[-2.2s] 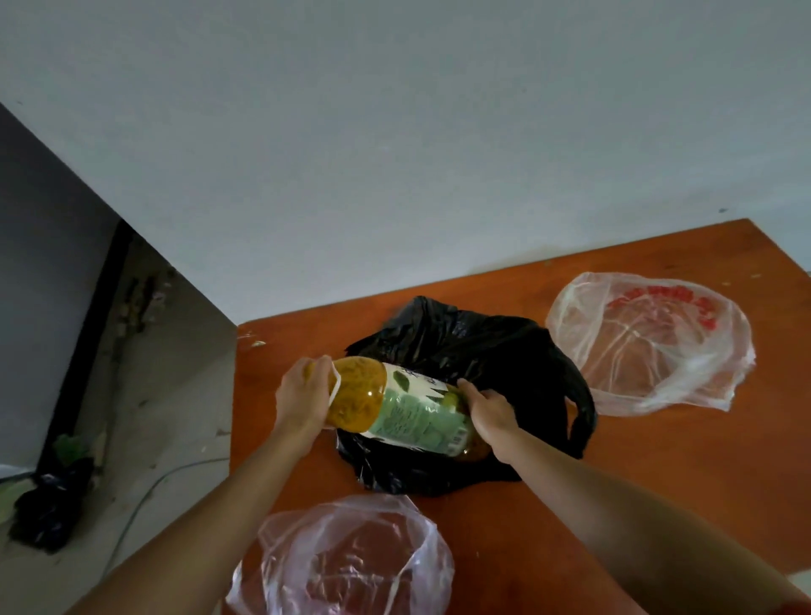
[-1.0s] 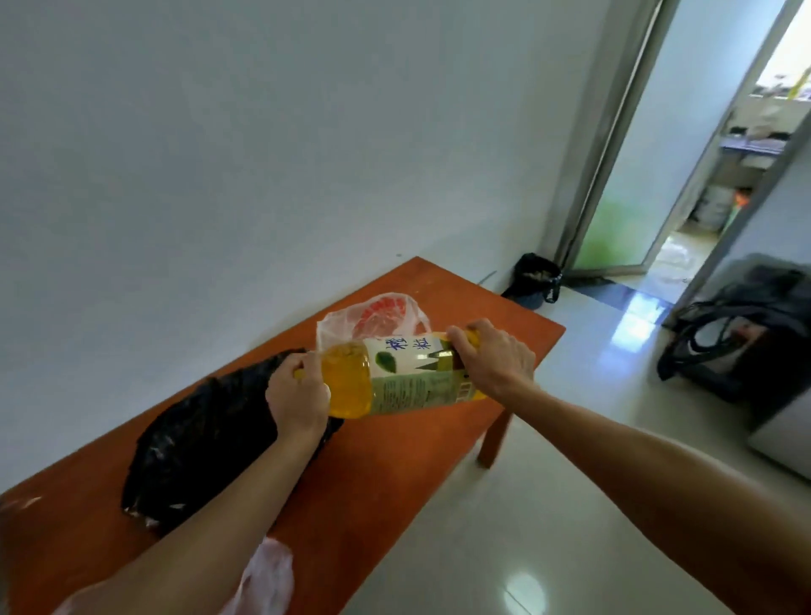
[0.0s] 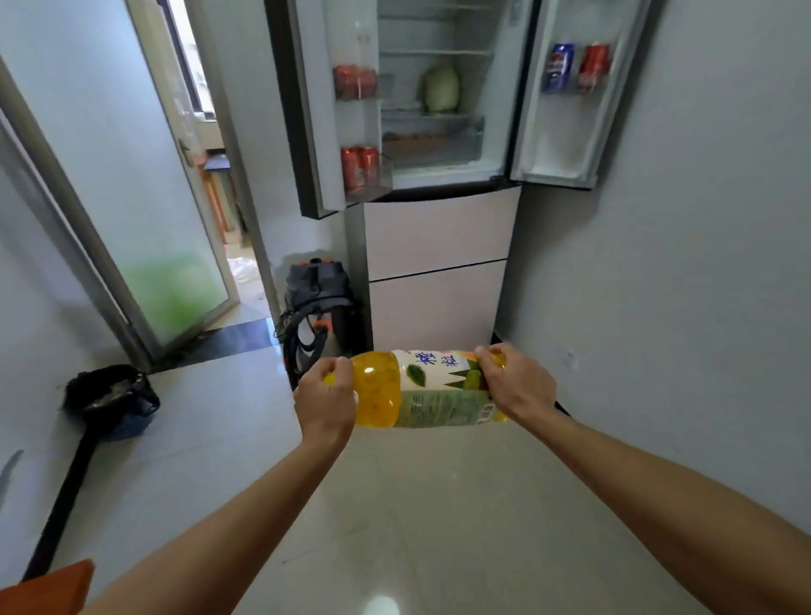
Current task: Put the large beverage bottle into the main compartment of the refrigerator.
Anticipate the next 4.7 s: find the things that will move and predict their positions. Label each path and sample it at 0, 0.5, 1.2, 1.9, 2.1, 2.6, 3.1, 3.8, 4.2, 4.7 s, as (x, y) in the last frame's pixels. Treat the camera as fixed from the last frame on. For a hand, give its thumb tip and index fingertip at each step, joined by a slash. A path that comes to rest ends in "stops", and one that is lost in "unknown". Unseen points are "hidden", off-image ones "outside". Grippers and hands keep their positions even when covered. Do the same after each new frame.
large orange juice bottle: (422, 389) (517, 271) (475, 144) (430, 97) (419, 96) (413, 94) (407, 89) (416, 84) (441, 87) (441, 87)
left hand: (339, 358)/(348, 364) (465, 252)/(469, 266) (439, 134)/(442, 143) (407, 89)/(405, 92) (402, 87)/(395, 93) (414, 91)/(405, 88) (411, 91)/(399, 85) (411, 96)/(402, 97) (415, 119)/(410, 122) (401, 220)/(393, 225)
right hand: (479, 345)/(488, 353) (554, 252)/(557, 261) (502, 125)/(504, 134) (436, 81)/(433, 85) (422, 83)/(418, 88) (407, 85)/(406, 90) (400, 82)/(396, 85) (426, 95)/(427, 97) (423, 113)/(421, 112) (412, 185)/(405, 187)

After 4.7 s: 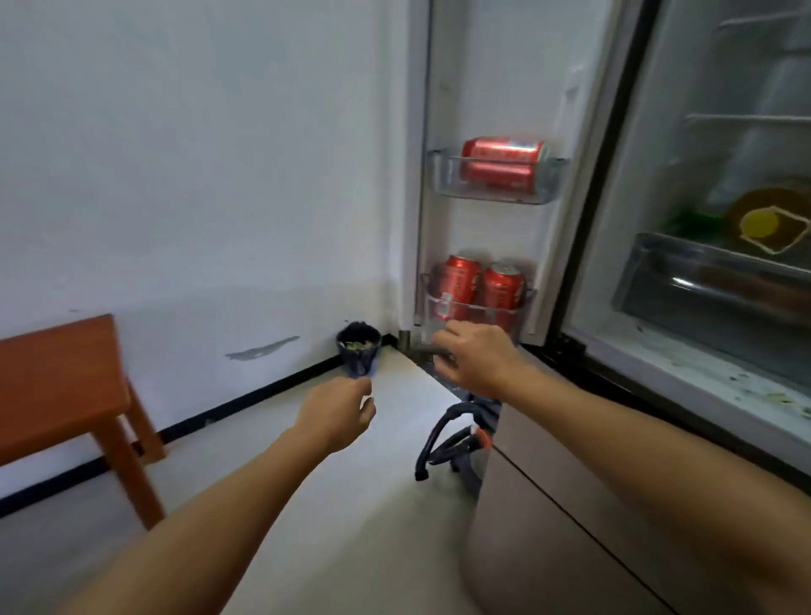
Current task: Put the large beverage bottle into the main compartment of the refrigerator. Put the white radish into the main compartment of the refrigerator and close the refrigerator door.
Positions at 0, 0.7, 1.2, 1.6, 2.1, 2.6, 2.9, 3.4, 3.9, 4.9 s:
left hand: (378, 393)/(372, 390) outside outside outside outside outside outside outside outside outside
right hand: (445, 357)/(449, 352) outside outside outside outside outside outside outside outside outside

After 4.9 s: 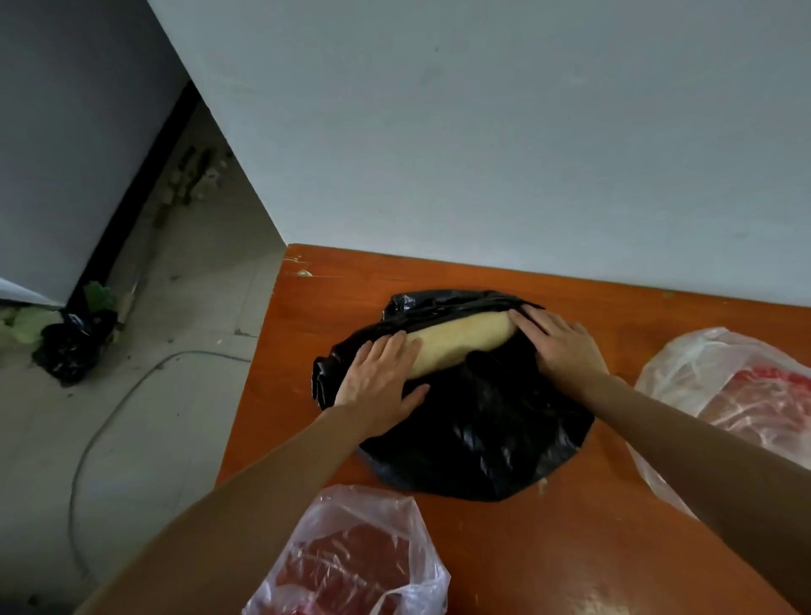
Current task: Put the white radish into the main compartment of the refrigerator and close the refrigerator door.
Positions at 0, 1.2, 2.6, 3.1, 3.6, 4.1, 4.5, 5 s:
white radish: (450, 342) (442, 350) outside hidden hidden hidden hidden hidden
black plastic bag: (459, 399) (443, 397) (540, 487) hidden hidden hidden hidden hidden
left hand: (426, 383)/(415, 336) (376, 401)/(357, 352) outside outside unknown
right hand: (537, 348)/(518, 309) (445, 379)/(423, 326) outside unknown

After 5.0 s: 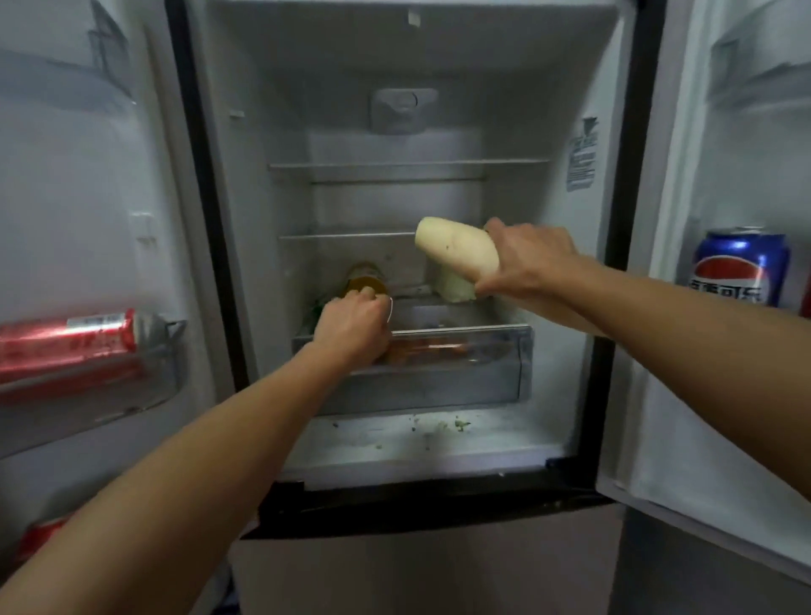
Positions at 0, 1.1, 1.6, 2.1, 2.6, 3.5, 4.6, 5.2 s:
white radish: (513, 273) (445, 212) (414, 211) (422, 214) stops
refrigerator door with torn papers: (76, 254) (76, 254) (76, 254) (76, 254) (76, 254) (76, 254) (303, 251) (302, 218)
left hand: (389, 315)/(381, 302) (372, 232)/(353, 239) (376, 233)/(357, 242) (376, 236)/(359, 239) (377, 351)/(367, 349) outside (267, 437)/(258, 373) (330, 375)/(335, 335)
right hand: (472, 288)/(488, 239) (435, 225)/(450, 200) (421, 219)/(421, 216) (423, 214)/(438, 204) (448, 300)/(459, 292) outside (390, 496)/(414, 450) (392, 415)/(395, 368)

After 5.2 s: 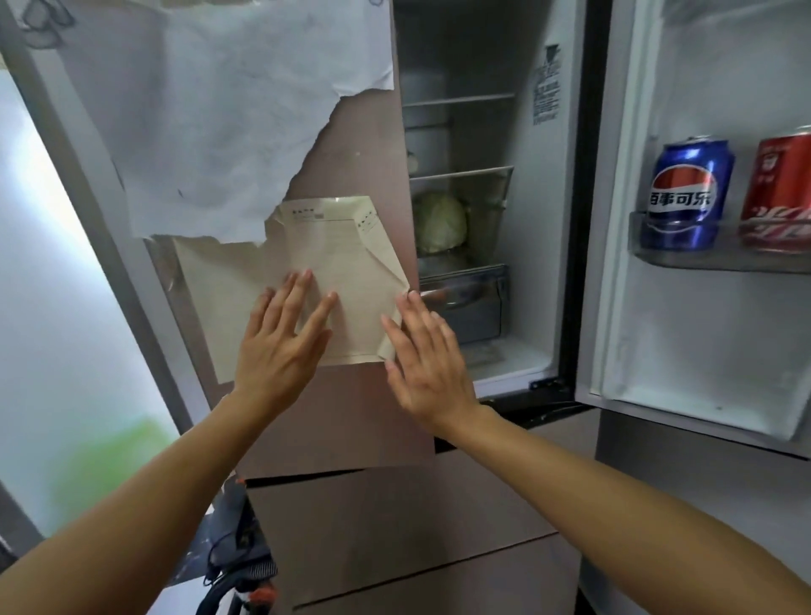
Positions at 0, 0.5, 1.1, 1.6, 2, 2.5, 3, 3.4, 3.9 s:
refrigerator door with torn papers: (272, 178) (300, 188) stops
refrigerator door with paper sheet and two cans: (716, 178) (716, 178) (716, 178) (716, 178) (723, 131) (730, 154) (586, 175) (541, 162) (509, 167)
left hand: (326, 326)/(327, 286) (333, 315)/(336, 282) (355, 339)/(358, 314) (633, 335)/(634, 306) outside (689, 249)/(662, 247) (514, 292)/(499, 249) (454, 258)/(427, 224) (436, 269)/(423, 228)
right hand: (392, 355)/(390, 311) (381, 338)/(382, 299) (476, 350)/(485, 312) outside outside outside (604, 376)/(648, 310) (501, 368)/(502, 312) (468, 352)/(460, 312)

